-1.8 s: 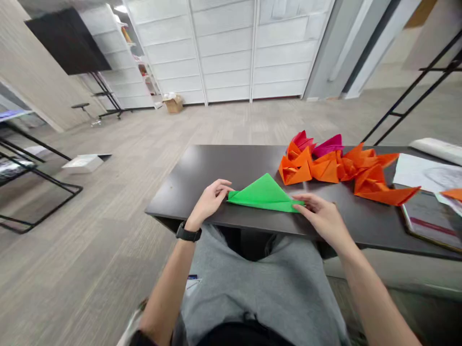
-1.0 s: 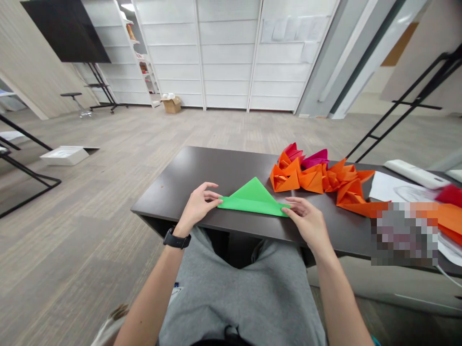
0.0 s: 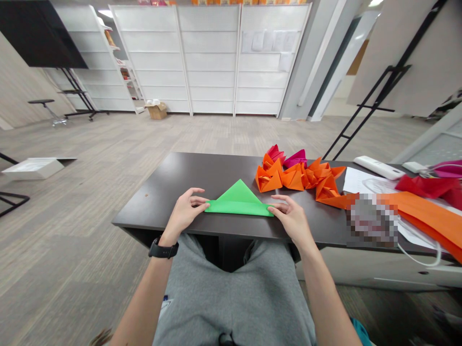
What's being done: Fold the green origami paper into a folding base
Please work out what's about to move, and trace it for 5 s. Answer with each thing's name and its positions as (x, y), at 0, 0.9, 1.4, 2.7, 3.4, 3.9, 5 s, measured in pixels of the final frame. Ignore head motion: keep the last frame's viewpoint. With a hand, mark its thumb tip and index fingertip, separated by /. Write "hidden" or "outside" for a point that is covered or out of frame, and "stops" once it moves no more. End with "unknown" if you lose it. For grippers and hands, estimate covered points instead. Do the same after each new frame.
green origami paper: (240, 201) (240, 201) (238, 202) (237, 204) (238, 202) (237, 204) (237, 215)
left hand: (210, 204)/(204, 193) (210, 203)/(205, 193) (210, 205)/(204, 192) (223, 227)/(228, 213) (224, 229)/(230, 213) (218, 230)/(224, 212) (202, 224)/(209, 212)
right hand: (268, 206)/(271, 198) (268, 205)/(272, 197) (265, 206)/(267, 201) (274, 218)/(262, 210) (235, 232)/(234, 214) (265, 232)/(260, 215) (253, 227)/(251, 211)

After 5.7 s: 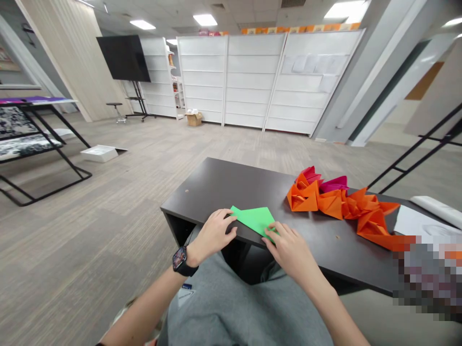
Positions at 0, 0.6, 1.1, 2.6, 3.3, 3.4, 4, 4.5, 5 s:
green origami paper: (256, 220) (259, 226) (259, 228) (262, 215) stops
left hand: (234, 228)/(239, 221) (235, 226)/(235, 220) (234, 228)/(234, 218) (238, 216)/(241, 217) (238, 213)/(241, 208) (235, 212)/(237, 201) (233, 211)/(236, 202) (233, 213)/(237, 207) (233, 210)/(235, 212)
right hand: (268, 236)/(265, 234) (285, 241)/(285, 231) (284, 238)/(289, 225) (292, 227)/(292, 221) (286, 229)/(284, 228) (286, 228)/(284, 229) (286, 231)/(284, 233) (285, 232)/(283, 233) (286, 225)/(285, 229)

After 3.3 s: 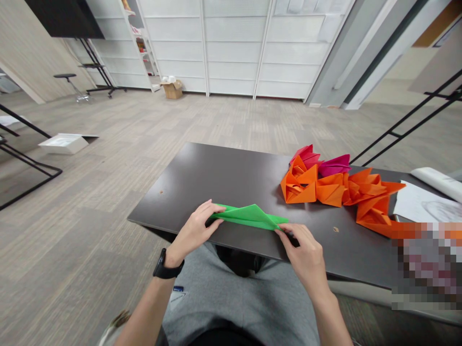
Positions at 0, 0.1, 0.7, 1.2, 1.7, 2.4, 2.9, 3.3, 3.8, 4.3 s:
left hand: (222, 219)/(226, 212) (219, 217)/(220, 204) (216, 215)/(220, 204) (217, 216)/(222, 209) (217, 212)/(220, 215) (217, 211)/(219, 213) (217, 211)/(219, 211) stops
right hand: (279, 231)/(277, 229) (279, 231)/(277, 231) (280, 234)/(278, 235) (279, 234)/(277, 235) (280, 227)/(278, 229) (280, 227)/(276, 227) (280, 226)/(276, 222) (280, 225)/(275, 226) (277, 225)/(273, 221) (274, 226)/(274, 215)

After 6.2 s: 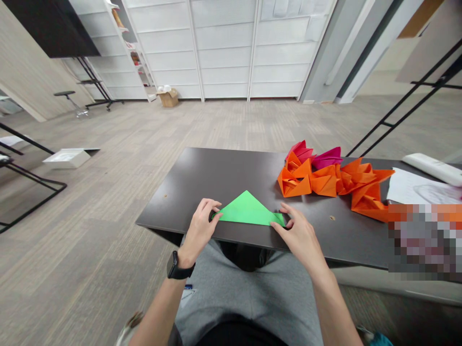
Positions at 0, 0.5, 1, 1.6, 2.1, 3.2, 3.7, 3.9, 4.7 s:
green origami paper: (247, 210) (246, 210) (246, 207) (247, 207) (247, 207) (245, 208) (245, 208) (245, 208) (246, 199)
left hand: (218, 212)/(222, 208) (218, 214)/(222, 214) (218, 218)/(219, 207) (221, 218)/(225, 214) (226, 232)/(229, 219) (229, 233)/(227, 216) (223, 228)/(227, 219) (222, 228)/(227, 219) (249, 208)/(241, 211)
right hand: (275, 221)/(280, 204) (274, 220)/(275, 216) (276, 217)/(276, 212) (276, 221)/(269, 220) (283, 233)/(270, 218) (278, 222)/(270, 216) (278, 220)/(271, 218) (274, 220)/(271, 219) (264, 229)/(256, 229)

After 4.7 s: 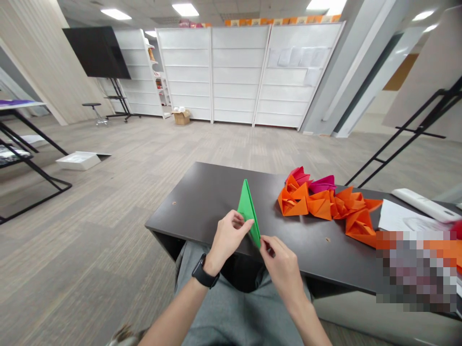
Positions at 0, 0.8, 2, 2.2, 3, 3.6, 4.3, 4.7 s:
green origami paper: (249, 211) (243, 206) (249, 220) (252, 219) (249, 223) (248, 224) stops
left hand: (251, 220)/(244, 222) (248, 221)/(244, 213) (237, 213)/(244, 203) (241, 215)/(244, 209) (231, 216)/(242, 216) (228, 223)/(240, 221) (227, 225)/(240, 222) (240, 233)/(248, 228)
right hand: (264, 241)/(257, 241) (260, 242)/(251, 241) (258, 218)/(257, 213) (263, 212)/(258, 212) (270, 222)/(256, 214) (273, 233)/(253, 223) (263, 230)/(246, 222) (262, 231)/(244, 221)

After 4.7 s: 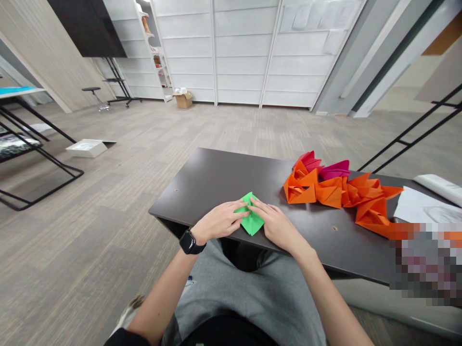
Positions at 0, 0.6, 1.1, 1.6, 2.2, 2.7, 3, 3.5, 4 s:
green origami paper: (251, 214) (253, 210) (257, 203) (252, 211) (252, 218) (253, 219) (254, 220) (255, 219) (257, 218)
left hand: (242, 221)/(251, 216) (242, 208)/(243, 194) (235, 196)/(236, 199) (234, 200)/(242, 201) (238, 207)/(253, 201) (237, 219)/(252, 209) (243, 226)/(256, 208) (244, 229)/(254, 224) (244, 230)/(254, 225)
right hand: (265, 219)/(247, 208) (267, 206)/(259, 200) (274, 195)/(269, 200) (266, 211)/(253, 197) (267, 215)/(248, 196) (271, 222)/(249, 204) (270, 223)/(249, 206) (275, 217)/(260, 203) (254, 199)/(252, 197)

